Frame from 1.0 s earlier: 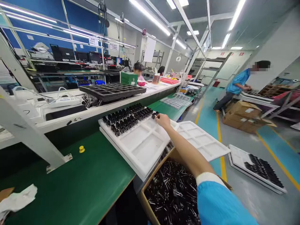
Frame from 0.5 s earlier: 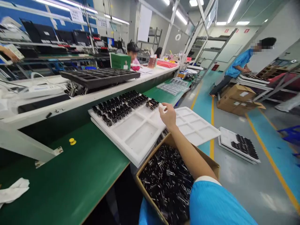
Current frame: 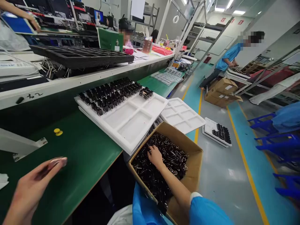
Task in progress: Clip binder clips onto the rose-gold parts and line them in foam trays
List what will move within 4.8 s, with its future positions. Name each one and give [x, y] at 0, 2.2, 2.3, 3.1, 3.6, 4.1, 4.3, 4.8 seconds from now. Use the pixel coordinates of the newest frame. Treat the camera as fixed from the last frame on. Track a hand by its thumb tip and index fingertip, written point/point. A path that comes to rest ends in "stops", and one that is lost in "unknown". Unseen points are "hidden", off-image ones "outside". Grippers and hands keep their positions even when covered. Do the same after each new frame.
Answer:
rose-gold watch case: [57, 163] [60, 159] [59, 158] [56, 156] [53, 157] [57, 157] stops
black binder clip: hidden hidden [171, 144] [69, 169] [69, 153] [76, 153] [71, 152] [72, 156]
left hand: [63, 159]/[62, 158] [71, 154]/[73, 150] [71, 154]/[73, 150] [57, 154]/[64, 150] [51, 156]/[60, 151] [55, 155]/[62, 151] stops

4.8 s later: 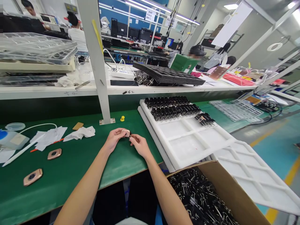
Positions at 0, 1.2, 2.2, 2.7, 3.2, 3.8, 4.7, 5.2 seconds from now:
rose-gold watch case: [126, 133] [125, 134] [123, 127] [123, 128] [124, 129] [123, 130] [123, 132] [122, 133]
black binder clip: [130, 137] [130, 135] [122, 133] [121, 134] [122, 135] [121, 136] [120, 139] [120, 140]
left hand: [127, 132]/[128, 130] [128, 132]/[127, 131] [127, 128]/[124, 125] [127, 129]/[125, 125] [127, 129]/[126, 125] [126, 129]/[125, 126] [126, 131]/[126, 129] [125, 131]/[125, 130]
right hand: [130, 138]/[129, 136] [132, 136]/[131, 134] [184, 177]/[183, 171] [193, 174]/[193, 173] [190, 174]/[190, 171] [188, 171]/[193, 176] [185, 175]/[187, 172] [185, 180]/[186, 182]

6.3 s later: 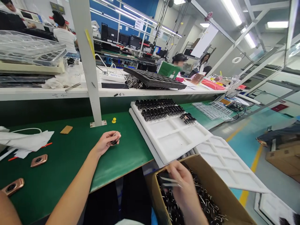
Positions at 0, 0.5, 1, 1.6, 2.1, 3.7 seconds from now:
rose-gold watch case: [117, 135] [119, 135] [118, 134] [115, 132] [116, 136] [186, 116]
black binder clip: [114, 142] [115, 142] [115, 140] [111, 137] [110, 135] [183, 114]
black binder clip: [165, 179] [122, 132] [120, 132] [122, 132] [121, 135] [188, 117]
left hand: [118, 136]/[119, 137] [122, 137]/[122, 136] [121, 136]/[121, 134] [118, 132]/[116, 128] [119, 136]/[120, 131] [110, 124]/[113, 123]
right hand: [169, 164]/[168, 171] [125, 128]/[124, 131] [121, 132]/[123, 134] [127, 129]/[125, 133] [125, 131]/[124, 136] [185, 118]/[189, 118]

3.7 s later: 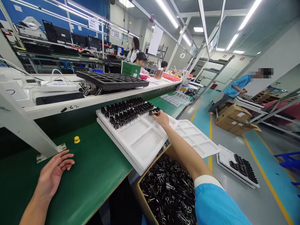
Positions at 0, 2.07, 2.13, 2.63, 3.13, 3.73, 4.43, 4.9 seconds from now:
rose-gold watch case: hidden hidden hidden [31, 206] [31, 205] [72, 159] [80, 160] [79, 155]
black binder clip: hidden hidden hidden [165, 183] [136, 171] [91, 153] [88, 157] [88, 155]
right hand: [154, 116]/[157, 115] [151, 187]/[153, 190] [151, 186]/[154, 190] [160, 180]/[161, 178] unknown

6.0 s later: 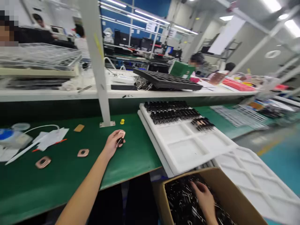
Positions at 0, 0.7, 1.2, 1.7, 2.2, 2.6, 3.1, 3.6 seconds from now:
rose-gold watch case: [121, 134] [122, 137] [127, 139] [124, 136] [126, 138] [123, 138] [125, 142] [124, 142]
black binder clip: hidden [148, 162] [130, 136] [128, 138] [132, 138] [131, 139] [130, 141] [129, 142]
left hand: [124, 134]/[123, 132] [125, 137]/[125, 137] [131, 141]/[131, 138] [127, 136]/[127, 134] [130, 139]/[130, 137] [126, 138]/[125, 134] [128, 142]/[128, 137] [128, 142]/[128, 137]
right hand: [192, 182]/[194, 183] [150, 149]/[150, 150] [132, 133]/[131, 131] [127, 142]/[129, 138] [135, 135]/[134, 138] [136, 137]/[133, 137] stops

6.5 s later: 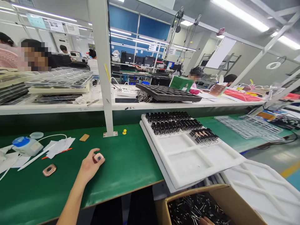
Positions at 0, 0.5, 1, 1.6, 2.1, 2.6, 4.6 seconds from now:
rose-gold watch case: [98, 158] [123, 146] [121, 146] [120, 144] [124, 146] [125, 149] [117, 150]
black binder clip: hidden hidden hidden [131, 148] [133, 152] [130, 151] [119, 158]
left hand: [103, 157]/[100, 152] [127, 147]/[126, 143] [126, 147]/[125, 144] [121, 143]/[121, 140] [124, 146]/[125, 145] [127, 149]/[127, 147] [123, 148]/[124, 146]

